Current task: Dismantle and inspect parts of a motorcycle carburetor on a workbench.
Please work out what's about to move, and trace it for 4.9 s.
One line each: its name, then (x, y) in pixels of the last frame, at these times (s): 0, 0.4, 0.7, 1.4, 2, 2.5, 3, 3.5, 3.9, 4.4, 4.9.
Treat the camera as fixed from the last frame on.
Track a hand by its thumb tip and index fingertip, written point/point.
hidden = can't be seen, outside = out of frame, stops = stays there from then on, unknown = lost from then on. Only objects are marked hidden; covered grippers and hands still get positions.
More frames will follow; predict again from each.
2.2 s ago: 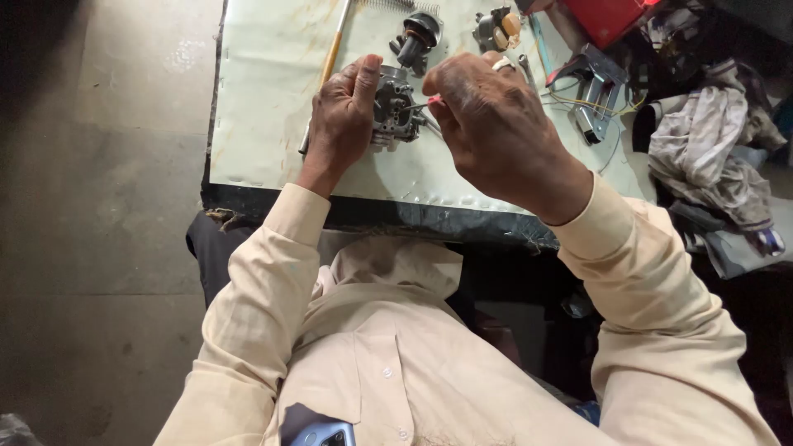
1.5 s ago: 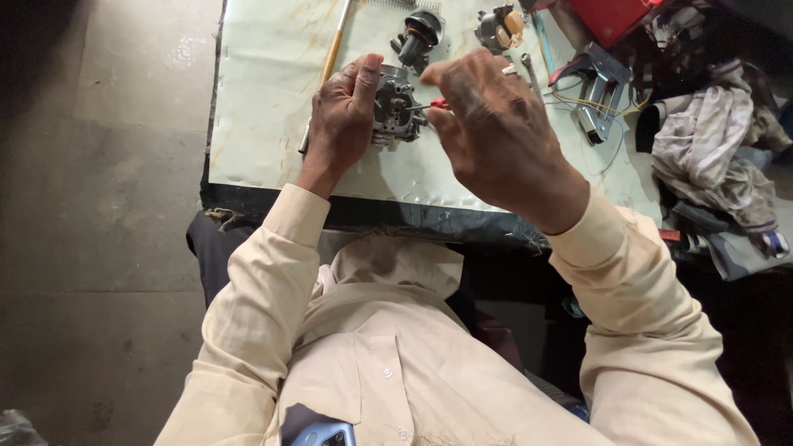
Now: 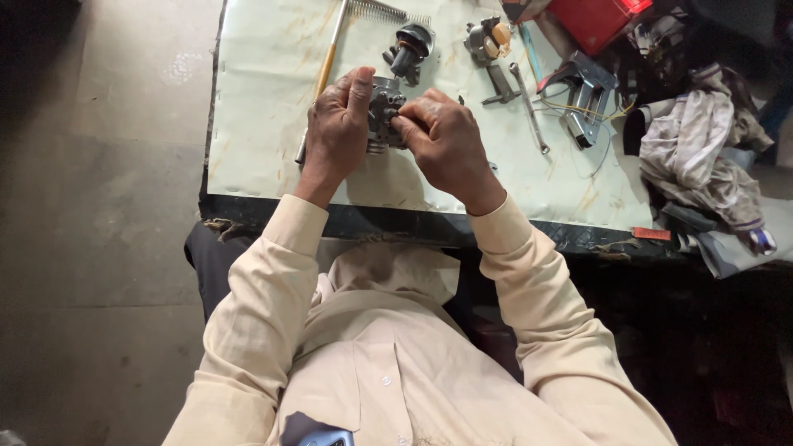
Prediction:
grey metal carburetor body: (383, 114) (383, 114) (387, 116) (365, 132) (361, 122) (361, 124) (357, 121) (360, 117) stops
red-handled screwdriver: hidden hidden hidden (460, 160) (442, 169) (443, 183) (422, 178) (402, 179) (384, 177) (356, 166) (364, 160)
left hand: (367, 71)/(370, 73) (365, 72)/(368, 74) (363, 71)/(366, 73) (355, 107)/(344, 107) (373, 156)/(353, 152) (365, 150)/(353, 150) stops
right hand: (397, 121)/(400, 118) (393, 122)/(396, 120) (432, 83)/(424, 85) (455, 157)/(465, 148) (443, 170)/(445, 163) (445, 191)/(455, 181) (423, 189)/(434, 174) (403, 186)/(409, 181) (384, 182)/(391, 180) (366, 192)/(353, 168) (374, 184)/(370, 160)

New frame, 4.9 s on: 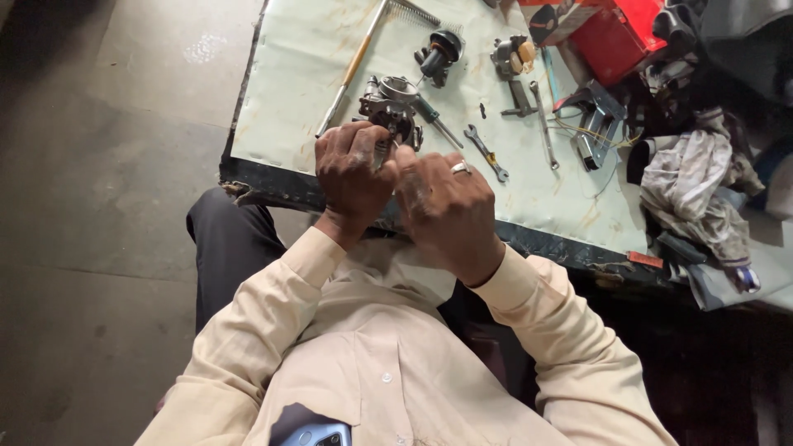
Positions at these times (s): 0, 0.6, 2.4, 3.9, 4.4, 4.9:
grey metal carburetor body: (392, 109) (397, 106) (414, 107) stops
red-handled screwdriver: (396, 146) (481, 162) (480, 153) stops
left hand: (390, 141)/(385, 136) (394, 138)/(386, 142) (371, 156)/(375, 160) (378, 159)/(378, 167) (385, 160)/(384, 167) (382, 165)/(380, 173)
right hand: (401, 172)/(402, 147) (479, 161)/(486, 155) (647, 387)/(604, 393) (447, 208)/(432, 203) (455, 269)/(439, 244) (653, 351)/(616, 394)

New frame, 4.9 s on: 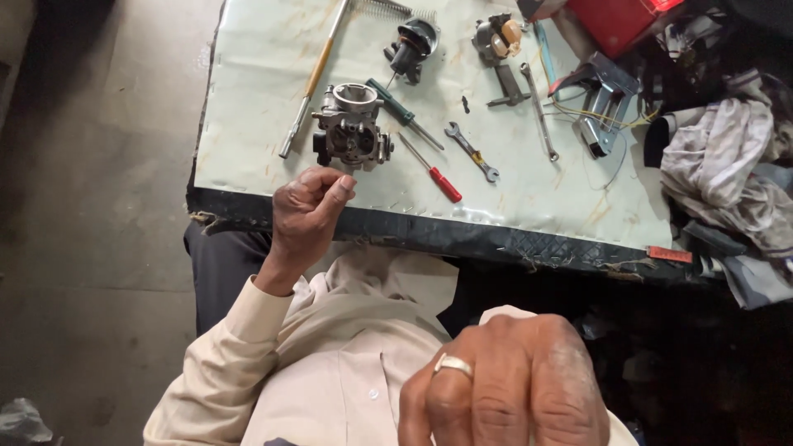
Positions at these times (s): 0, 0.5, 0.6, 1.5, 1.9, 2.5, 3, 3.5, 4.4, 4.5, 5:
grey metal carburetor body: (351, 126) (351, 126) (351, 126) (351, 126) (351, 126) (351, 126) (351, 126) (351, 126) (399, 132) (443, 186) (425, 184)
left hand: (349, 181)/(351, 188) (352, 184)/(352, 188) (352, 181)/(352, 188) (350, 183)/(350, 190) (348, 184)/(349, 193) (338, 190)/(341, 195) (352, 185)/(351, 193) (320, 167)/(311, 149) (413, 181)/(375, 89) (457, 253)/(417, 134) (453, 247)/(394, 119)
right hand: outside (564, 376)/(540, 440) (566, 407)/(547, 425) (305, 332)/(307, 296) (286, 323)/(322, 290) (354, 321)/(376, 283) (354, 317)/(346, 298) outside (461, 158)/(468, 142) (462, 156)/(473, 139) (448, 167)/(465, 140)

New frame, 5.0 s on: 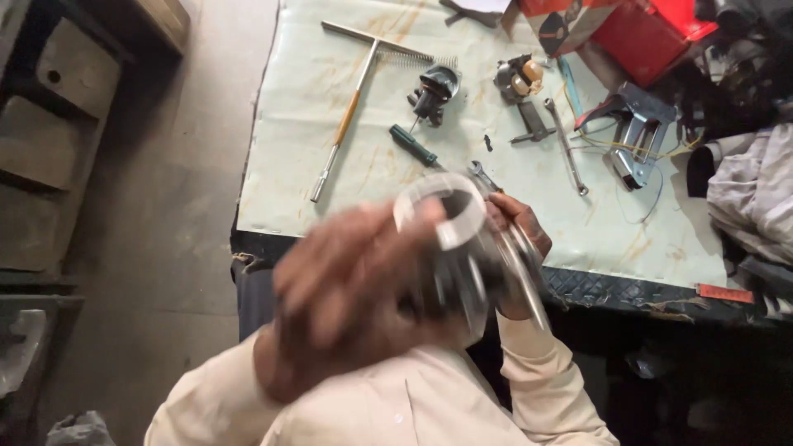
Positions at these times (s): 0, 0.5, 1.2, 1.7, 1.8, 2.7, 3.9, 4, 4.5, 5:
grey metal carburetor body: (456, 258) (392, 154) (392, 177) (390, 175) (390, 174) (372, 171) (363, 172) stops
red-handled screwdriver: (461, 224) (461, 224) (461, 224) (461, 224) (458, 217) (424, 133) (374, 131) (375, 131) (372, 136) (359, 144)
left hand: (481, 310)/(430, 205) (407, 181)/(364, 110) (403, 201)/(373, 143) (407, 200)/(359, 139) (408, 199)/(360, 138) (389, 176)/(363, 147) (383, 175)/(358, 145) (382, 176)/(357, 145) (380, 173)/(357, 143) (385, 180)/(358, 145)
right hand: (477, 223)/(493, 198) (473, 203)/(476, 192) (409, 195)/(409, 180) (450, 201)/(457, 187) (458, 227)/(470, 212) (433, 135)/(466, 88) (384, 132)/(402, 89) (380, 130)/(402, 86) (371, 131)/(389, 85) (384, 128)/(388, 84)

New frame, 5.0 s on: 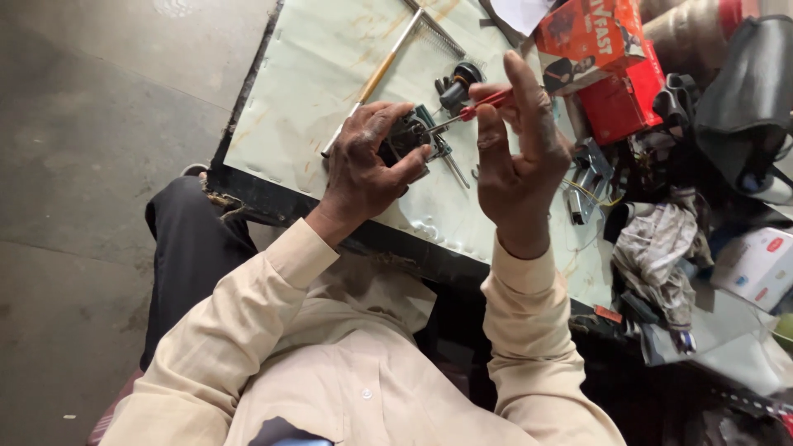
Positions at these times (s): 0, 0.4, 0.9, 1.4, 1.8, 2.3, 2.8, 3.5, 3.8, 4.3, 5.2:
grey metal carburetor body: (406, 139) (421, 148) (428, 149) (422, 154) (431, 156) (427, 154) (423, 153) (426, 156) (423, 153) (423, 153) (417, 157)
red-handled screwdriver: (471, 111) (492, 105) (525, 117) (530, 120) (532, 124) (525, 129) (511, 124) (519, 131) (513, 128) (515, 131) (517, 135)
left hand: (424, 150)/(408, 106) (433, 156)/(426, 112) (441, 157)/(436, 113) (434, 162)/(427, 117) (436, 195)/(409, 98) (427, 205)/(406, 103) (423, 202)/(399, 103) (423, 202)/(407, 108) (422, 202)/(406, 108) (423, 203)/(405, 109) (423, 204)/(410, 116)
right hand: (487, 104)/(518, 63) (481, 104)/(518, 50) (515, 119)/(548, 72) (510, 124)/(543, 66) (501, 128)/(533, 79) (526, 124)/(536, 65) (507, 106)/(531, 68) (534, 115)/(544, 66) (516, 105)/(530, 85) (513, 106)/(528, 94) (525, 133)/(521, 105)

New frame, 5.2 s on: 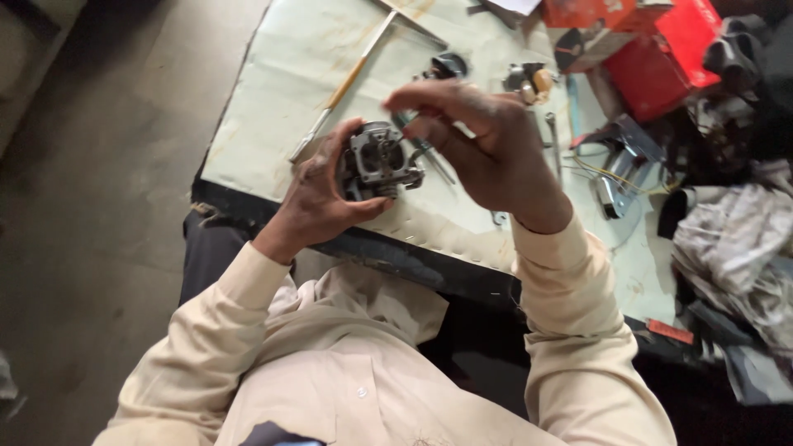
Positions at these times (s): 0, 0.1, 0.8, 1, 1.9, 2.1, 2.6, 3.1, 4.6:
red-handled screwdriver: (409, 120) (424, 110) (556, 67) (538, 80) (505, 133) stops
yellow carburetor float: (537, 84) (537, 84) hidden hidden (531, 80) (531, 77) (499, 94) (452, 140) (452, 140)
grey metal float bowl: (520, 82) (520, 82) (520, 82) (520, 82) (520, 82) (520, 82) (520, 82) (520, 82) (504, 71)
right hand: (419, 117)/(407, 88) (410, 122)/(410, 104) (494, 61)/(499, 26) (507, 91)/(520, 81) (521, 102)/(539, 65) (525, 95)/(537, 67) (516, 88)/(505, 94) (520, 118)/(518, 121) (488, 84)/(512, 81)

